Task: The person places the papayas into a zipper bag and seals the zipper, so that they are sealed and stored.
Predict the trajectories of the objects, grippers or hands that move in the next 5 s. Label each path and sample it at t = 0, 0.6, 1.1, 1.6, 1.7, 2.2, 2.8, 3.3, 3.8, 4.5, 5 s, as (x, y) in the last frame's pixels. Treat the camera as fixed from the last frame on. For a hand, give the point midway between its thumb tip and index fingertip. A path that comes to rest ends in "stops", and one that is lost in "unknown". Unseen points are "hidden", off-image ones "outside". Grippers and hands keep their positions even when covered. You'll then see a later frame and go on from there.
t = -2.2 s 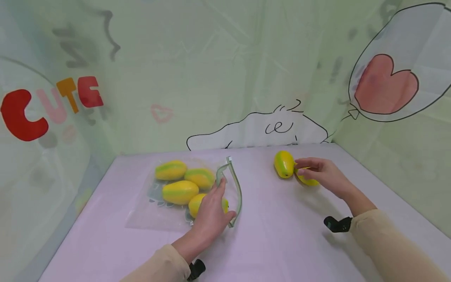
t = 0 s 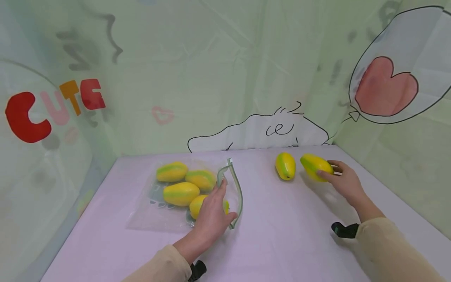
yellow-green papaya: (316, 168) (283, 166) (252, 179) (240, 187) (238, 186) (226, 187) (212, 192) (203, 197) stops
right hand: (333, 165) (302, 165) (273, 177) (259, 183) (257, 183) (247, 186) (240, 189) (238, 195) (243, 194) (281, 173) (304, 159)

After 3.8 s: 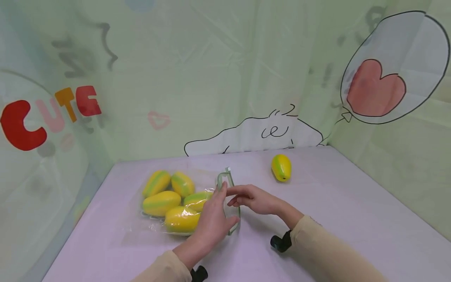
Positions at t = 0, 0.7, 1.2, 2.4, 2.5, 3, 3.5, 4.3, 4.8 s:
yellow-green papaya: (281, 168) (281, 168) (281, 168) (285, 174) (287, 175) (294, 176) (287, 175) (244, 187) (236, 186)
right hand: (239, 196) (277, 174) (299, 160) (294, 163) (296, 164) (304, 164) (303, 166) (264, 185) (253, 188)

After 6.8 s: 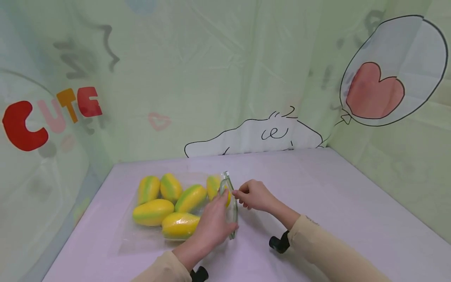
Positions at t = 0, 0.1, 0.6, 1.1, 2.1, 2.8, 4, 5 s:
left hand: (243, 206) (243, 206) (245, 210) (245, 218) (263, 229) (233, 171) (238, 176) (232, 169)
right hand: (246, 197) (250, 194) (263, 181) (248, 173) (239, 178) (240, 178) (240, 177) (239, 198)

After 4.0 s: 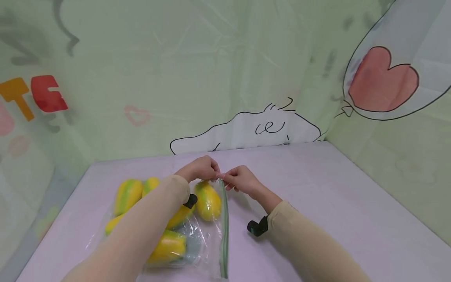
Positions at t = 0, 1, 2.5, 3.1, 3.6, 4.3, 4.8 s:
left hand: (229, 178) (223, 170) (224, 170) (221, 167) stops
right hand: (231, 179) (230, 203) (231, 227) (226, 227) (224, 227) (226, 240) (225, 256)

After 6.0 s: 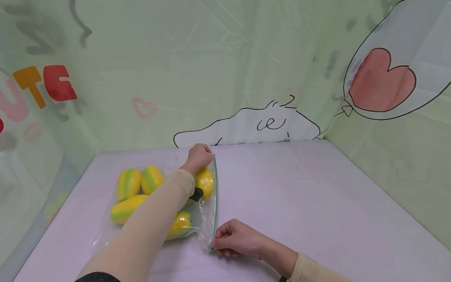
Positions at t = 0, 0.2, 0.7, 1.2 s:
right hand: (225, 247) (223, 247) (221, 247) (240, 212)

